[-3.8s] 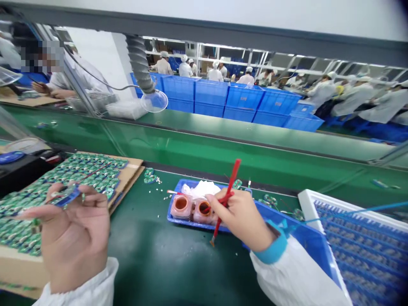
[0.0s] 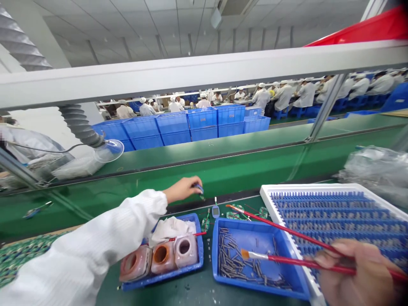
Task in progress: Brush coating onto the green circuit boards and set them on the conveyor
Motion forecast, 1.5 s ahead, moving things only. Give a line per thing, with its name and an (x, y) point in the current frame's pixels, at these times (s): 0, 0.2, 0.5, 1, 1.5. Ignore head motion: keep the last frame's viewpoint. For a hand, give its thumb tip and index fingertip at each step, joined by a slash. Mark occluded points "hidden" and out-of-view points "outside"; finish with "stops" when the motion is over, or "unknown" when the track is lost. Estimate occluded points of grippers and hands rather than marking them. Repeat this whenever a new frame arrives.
pair of red paintbrushes: hidden hidden (285, 240) (269, 262) (255, 277)
green circuit board with blue back: (199, 188) (138, 158) (128, 209) (163, 267) (162, 285)
left hand: (202, 186)/(201, 185) (139, 163)/(145, 161) (125, 214)/(126, 205) (155, 278)/(166, 241) (174, 303)/(162, 278)

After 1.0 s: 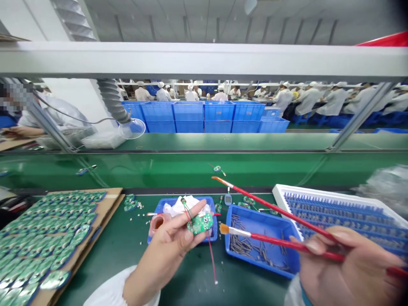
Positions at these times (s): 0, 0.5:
pair of red paintbrushes: (300, 234) (288, 241)
green circuit board with blue back: (201, 224) (201, 236)
left hand: (198, 228)/(200, 207) (210, 251)/(202, 231)
right hand: (374, 249)/(327, 245) (336, 249)/(309, 258)

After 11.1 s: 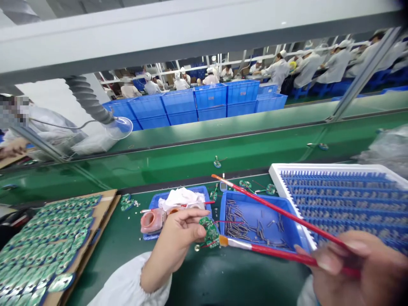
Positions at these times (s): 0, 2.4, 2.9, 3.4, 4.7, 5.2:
pair of red paintbrushes: (303, 242) hidden hidden hidden (201, 237) (195, 206)
green circuit board with blue back: (209, 232) (191, 228) (137, 227) (96, 246) (113, 243) (119, 241)
left hand: (210, 229)/(207, 214) (194, 225)/(186, 214) (137, 221)/(135, 215) (80, 239)/(104, 235) (99, 233)/(119, 230) (104, 230)/(123, 229)

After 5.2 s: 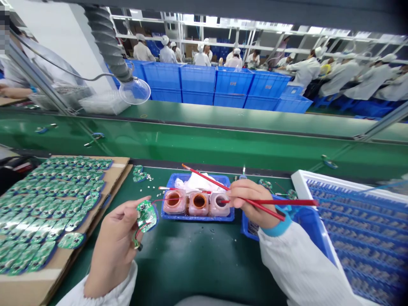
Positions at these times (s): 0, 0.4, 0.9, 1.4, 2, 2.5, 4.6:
pair of red paintbrushes: (252, 200) (240, 203) (271, 226) (302, 220) (311, 235) (321, 229) hidden
green circuit board with blue back: (147, 216) (148, 214) (148, 214) (152, 216) (158, 216) (194, 228) (187, 214)
left hand: (138, 202)/(147, 202) (142, 199)/(150, 201) (140, 199)/(149, 201) (146, 201)/(153, 201) (157, 201)/(160, 201) (197, 228)/(190, 214) (186, 211)/(177, 203)
right hand: (235, 205)/(225, 199) (227, 207)/(218, 203) (257, 234)/(247, 219) (307, 227)/(296, 215) (300, 224)/(288, 221) (377, 229)/(346, 219) unknown

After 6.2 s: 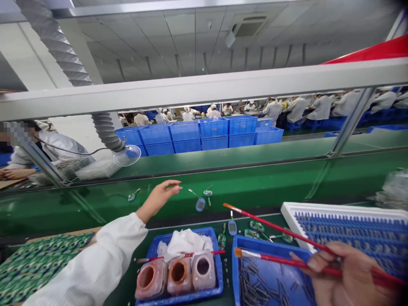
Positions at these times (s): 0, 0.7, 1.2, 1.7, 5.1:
pair of red paintbrushes: (309, 254) (347, 259) (349, 265) (314, 272) hidden
green circuit board with blue back: (200, 204) (219, 198) (142, 210) (186, 253) hidden
left hand: (179, 187)/(181, 184) (222, 199)/(220, 198) (129, 206)/(140, 205) (186, 268)/(173, 251) (224, 182)/(223, 178)
right hand: (349, 251)/(335, 251) (392, 256)/(358, 256) outside/(359, 257) (387, 287)/(337, 270) unknown

